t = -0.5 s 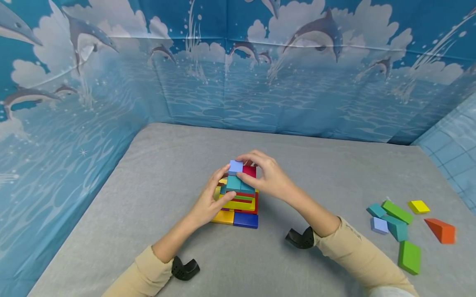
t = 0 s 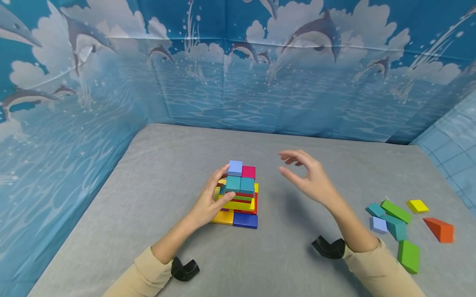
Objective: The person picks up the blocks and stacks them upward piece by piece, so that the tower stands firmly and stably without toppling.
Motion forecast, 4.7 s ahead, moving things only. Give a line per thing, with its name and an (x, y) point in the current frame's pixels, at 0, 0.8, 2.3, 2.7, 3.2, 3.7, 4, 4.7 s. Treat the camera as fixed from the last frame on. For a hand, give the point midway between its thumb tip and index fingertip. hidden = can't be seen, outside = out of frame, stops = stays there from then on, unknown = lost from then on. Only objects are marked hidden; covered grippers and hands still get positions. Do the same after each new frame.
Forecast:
light blue square block: (379, 224) (379, 224) (269, 171) (250, 170) stops
right hand: (287, 163) (377, 224) (276, 174) (257, 171) (255, 171) (272, 165) (333, 171) (380, 210)

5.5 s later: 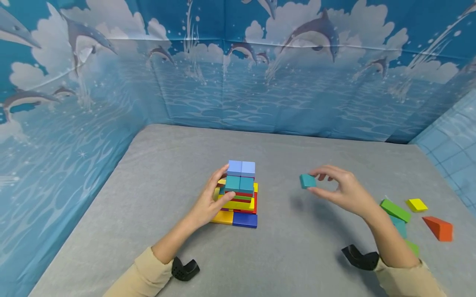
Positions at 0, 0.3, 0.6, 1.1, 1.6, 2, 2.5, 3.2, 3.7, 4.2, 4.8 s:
teal square block: (308, 181) (262, 176) (238, 178) (233, 179) stops
yellow square block: (416, 205) (416, 205) (416, 205) (416, 205) (416, 205) (416, 205) (416, 205) (412, 204) (406, 202) (401, 195) (299, 172)
right hand: (317, 183) (271, 179) (247, 182) (242, 182) (239, 184) (263, 172) (401, 171) (422, 205) (411, 201) (402, 191) (310, 175)

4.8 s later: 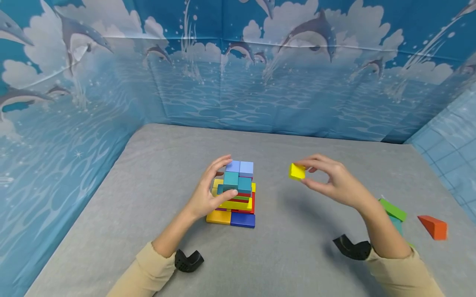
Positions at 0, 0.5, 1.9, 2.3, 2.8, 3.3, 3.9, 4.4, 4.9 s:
yellow square block: (297, 172) (251, 179) (246, 180) stops
green rectangular block: (393, 210) (393, 210) (393, 210) (393, 210) (393, 210) (391, 208) (386, 193) (304, 167) (253, 163)
right hand: (308, 174) (260, 183) (252, 177) (294, 174) (395, 197) (405, 212) (399, 195) (319, 171) (268, 166)

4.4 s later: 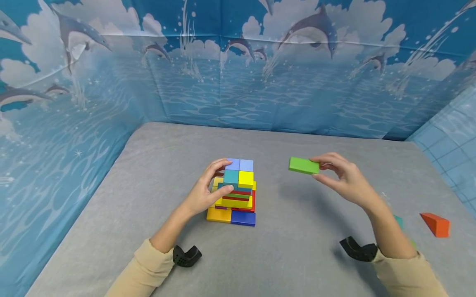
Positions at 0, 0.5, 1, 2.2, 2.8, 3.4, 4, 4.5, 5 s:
green rectangular block: (304, 166) (252, 162) (240, 162) stops
green rectangular block: (414, 244) (414, 244) (414, 244) (414, 244) (405, 251) (399, 250) (363, 216) (282, 181) (244, 175)
right hand: (320, 169) (268, 164) (255, 164) (375, 204) (416, 241) (408, 246) (377, 217) (299, 183) (259, 178)

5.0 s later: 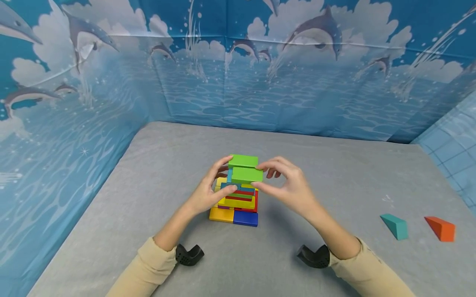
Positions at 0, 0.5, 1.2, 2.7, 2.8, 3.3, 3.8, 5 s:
teal triangular block: (396, 226) (396, 226) (396, 226) (396, 226) (395, 225) (393, 223) (339, 179) (243, 158)
right hand: (263, 178) (257, 177) (257, 170) (405, 223) (403, 228) (399, 226) (351, 183) (254, 158)

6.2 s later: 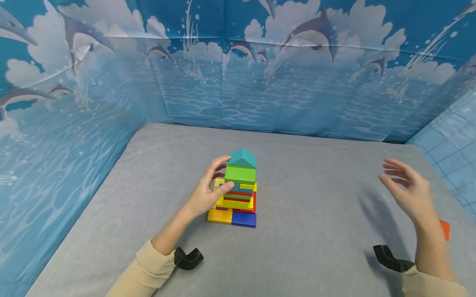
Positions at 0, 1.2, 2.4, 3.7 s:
orange triangular block: (445, 229) hidden (252, 171) (241, 170)

